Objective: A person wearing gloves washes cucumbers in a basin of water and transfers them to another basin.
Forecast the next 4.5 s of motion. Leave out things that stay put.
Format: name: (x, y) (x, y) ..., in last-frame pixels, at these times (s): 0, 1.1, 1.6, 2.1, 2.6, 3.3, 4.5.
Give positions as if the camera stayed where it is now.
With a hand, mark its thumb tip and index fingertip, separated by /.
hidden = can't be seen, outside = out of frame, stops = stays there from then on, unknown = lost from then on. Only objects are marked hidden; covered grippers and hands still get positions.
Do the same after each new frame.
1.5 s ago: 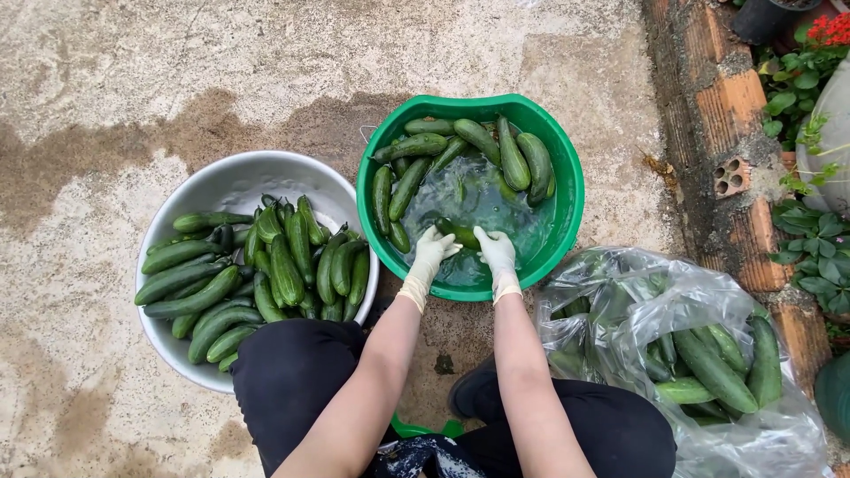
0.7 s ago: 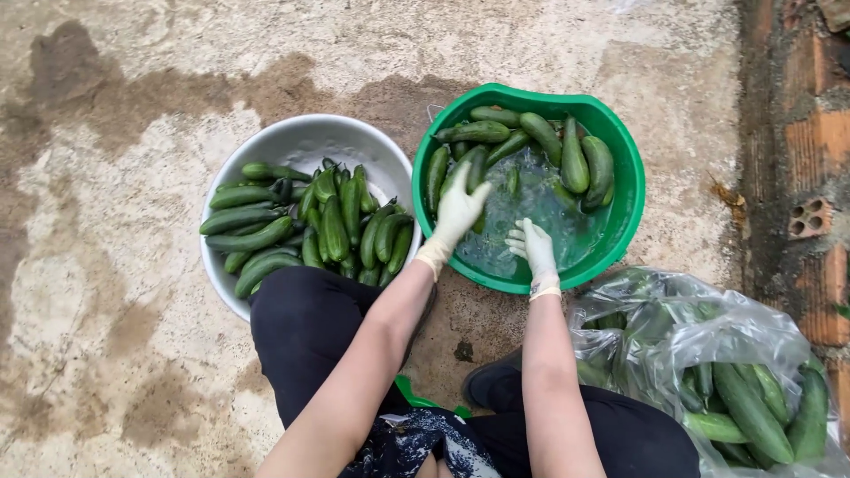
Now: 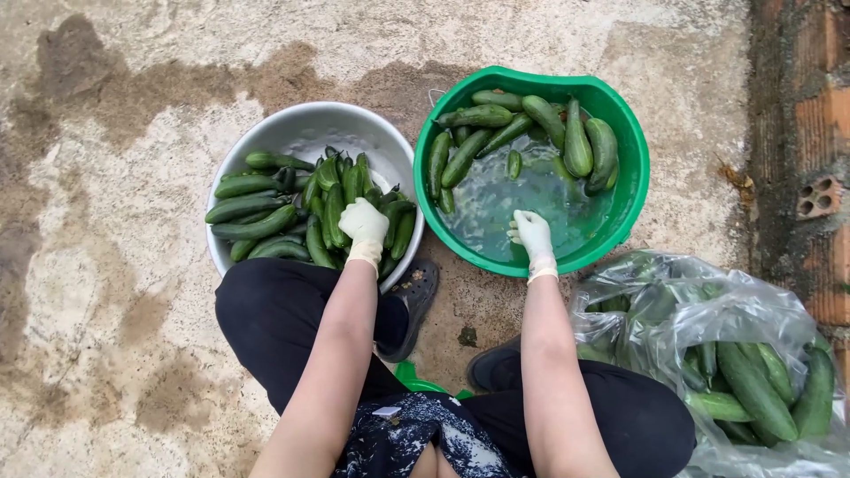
short green cucumber: (369, 207) (371, 229) stops
plump green cucumber: hidden (494, 242) (525, 229) (513, 237) stops
left hand: (372, 214)/(358, 205) (487, 210)/(483, 197) (507, 225)/(503, 210) (499, 231)/(498, 222) (517, 218)/(509, 221) (514, 222)/(504, 224) (510, 233)/(505, 231)
right hand: (514, 210)/(517, 215) (477, 249)/(495, 240) (530, 242)/(533, 217) (511, 255)/(530, 239) (509, 216)/(512, 243) (542, 213)/(541, 227) (537, 219)/(542, 226)

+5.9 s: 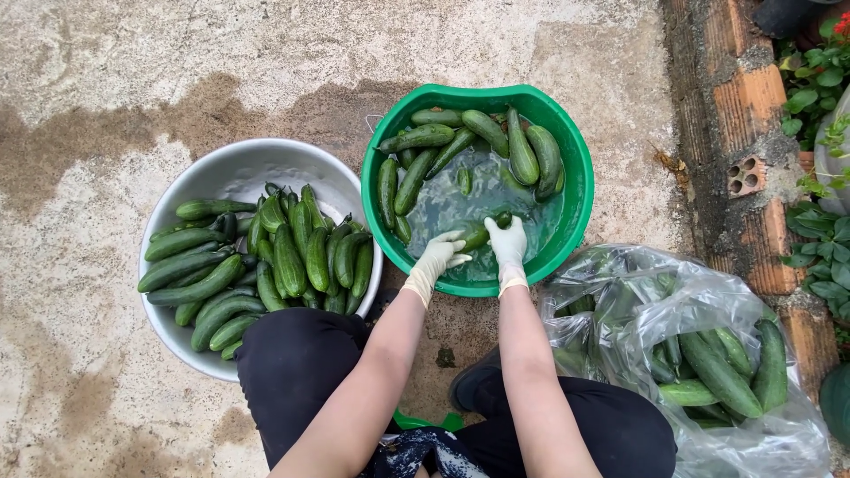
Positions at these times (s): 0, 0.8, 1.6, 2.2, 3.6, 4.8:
plump green cucumber: (482, 232) (473, 250) (477, 242) (476, 234) (247, 270) (262, 274)
left hand: (466, 242)/(462, 232) (463, 249)/(457, 243) (472, 233)/(466, 253) (475, 230)/(469, 250) (255, 269)/(241, 287) (455, 206)/(447, 201)
right hand: (483, 219)/(500, 219) (481, 232)/(493, 235) (470, 228)/(488, 229) (479, 213)/(483, 223) (470, 234)/(476, 229) (468, 201)/(484, 204)

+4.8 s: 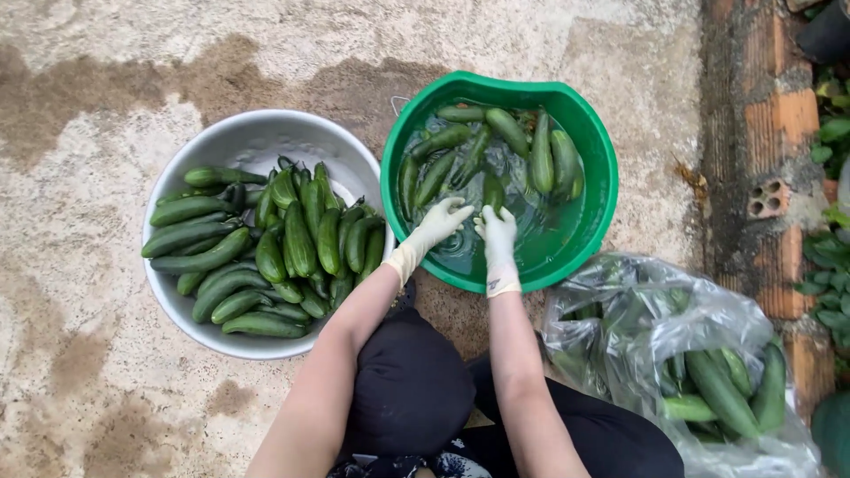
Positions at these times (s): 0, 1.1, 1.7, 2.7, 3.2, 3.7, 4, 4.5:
slim dark green cucumber: (493, 194) (486, 238) (480, 249) (473, 242) (473, 245) (451, 219) (316, 182) (247, 207)
left hand: (473, 209)/(464, 201) (487, 246)/(474, 236) (486, 251)/(475, 249) (475, 234)/(470, 231) (472, 269)/(468, 241) (447, 231)/(439, 202) (324, 202)/(305, 172) (254, 221)/(217, 211)
right hand: (484, 203)/(499, 207) (495, 230)/(502, 218) (494, 223)/(489, 230) (480, 223)/(489, 227) (481, 226)/(486, 228) (501, 223)/(507, 226) (470, 247)/(497, 241) (458, 269)/(477, 261)

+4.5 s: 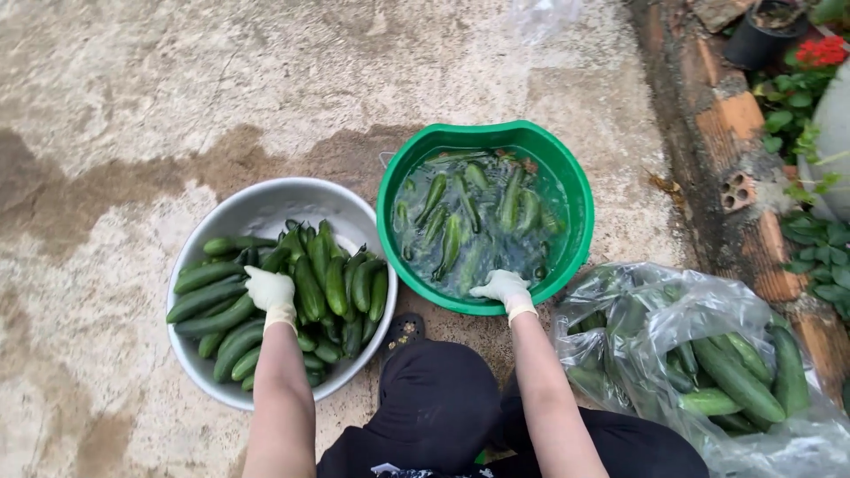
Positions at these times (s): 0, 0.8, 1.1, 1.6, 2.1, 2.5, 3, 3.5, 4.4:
slim dark green cucumber: (272, 262) (268, 279) stops
curved green cucumber: hidden (479, 294) (485, 291) (480, 275) (474, 279) (477, 272) (473, 276) (468, 276) (470, 268)
left hand: (279, 273)/(246, 269) (483, 271)/(478, 276) (488, 264)/(480, 273) (479, 288)/(482, 263) (467, 267)/(467, 266) (478, 282)/(471, 269) (478, 272)/(464, 269) (461, 282)/(460, 268) (474, 282)/(470, 261)
right hand: (469, 291)/(486, 283) (468, 271)/(480, 282) (476, 270)/(490, 282) (489, 252)/(503, 256) (486, 261)/(494, 259) (482, 255)/(492, 257) (475, 256)/(484, 264) (476, 265)/(484, 266) (472, 254)/(479, 256)

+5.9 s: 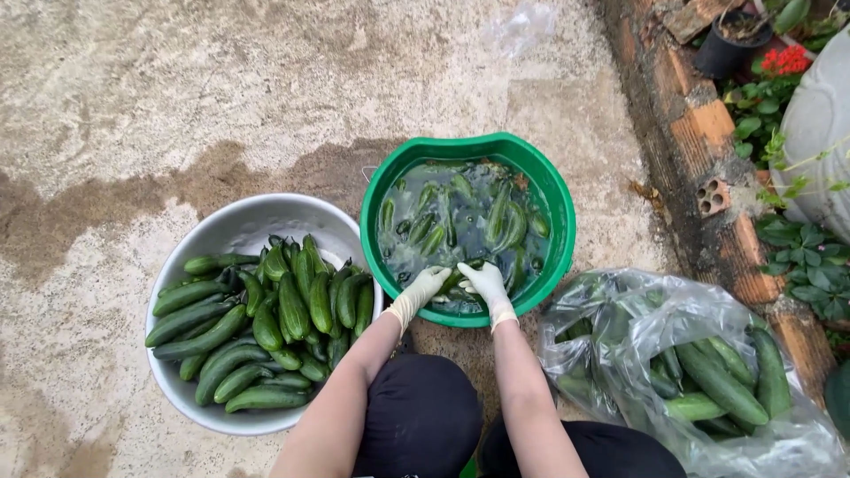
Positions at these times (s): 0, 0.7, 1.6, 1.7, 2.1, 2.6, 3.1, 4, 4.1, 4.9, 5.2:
curved green cucumber: (456, 276) (460, 277) (457, 279) (460, 275) (462, 271) (461, 280) (460, 275) (460, 280) (458, 276) (282, 251) (243, 303)
light green cucumber: hidden hidden hidden hidden hidden hidden hidden (469, 300) (469, 300) (444, 300) (448, 303)
left hand: (453, 267)/(452, 269) (460, 270)/(460, 267) (457, 268)/(457, 267) (462, 270)/(454, 265) (468, 280)/(461, 270) (461, 279)/(464, 275) (462, 263)/(462, 266) (456, 288)/(449, 272) (456, 285)/(449, 273) (290, 260)/(271, 251) (246, 299)/(219, 299)
right hand: (453, 264)/(463, 267) (468, 257)/(480, 262) (465, 261)/(473, 269) (468, 253)/(472, 262) (462, 253)/(475, 244) (473, 261)/(476, 267) (457, 259)/(480, 244) (465, 269)/(476, 268) (463, 266)/(470, 262) (439, 295)/(452, 290) (444, 317)/(458, 297)

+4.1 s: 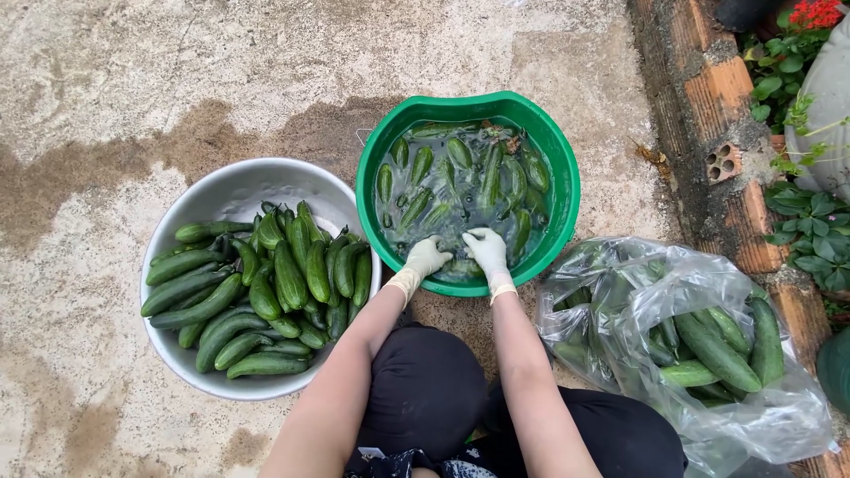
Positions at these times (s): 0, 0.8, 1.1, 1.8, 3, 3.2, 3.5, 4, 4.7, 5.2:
curved green cucumber: (453, 244) (266, 222) (231, 274) (238, 276) stops
light green cucumber: (465, 268) (438, 269) (442, 273) (442, 253) (461, 250) stops
left hand: (451, 254)/(443, 241) (275, 230)/(255, 222) (233, 270)/(205, 271) (287, 248)/(259, 232) (451, 270)/(463, 237) (451, 262)/(465, 236) (450, 259)/(468, 237) (446, 265)/(458, 239) (454, 261)/(458, 236) (438, 268)/(451, 239)
right hand: (458, 235)/(465, 231) (433, 265)/(446, 259) (438, 288)/(452, 267) (452, 274)/(453, 248) (478, 230)/(479, 237) (469, 229)/(478, 232) (473, 224)/(482, 226) (468, 241)/(476, 243) (462, 237)/(469, 235) (461, 249)/(483, 239)

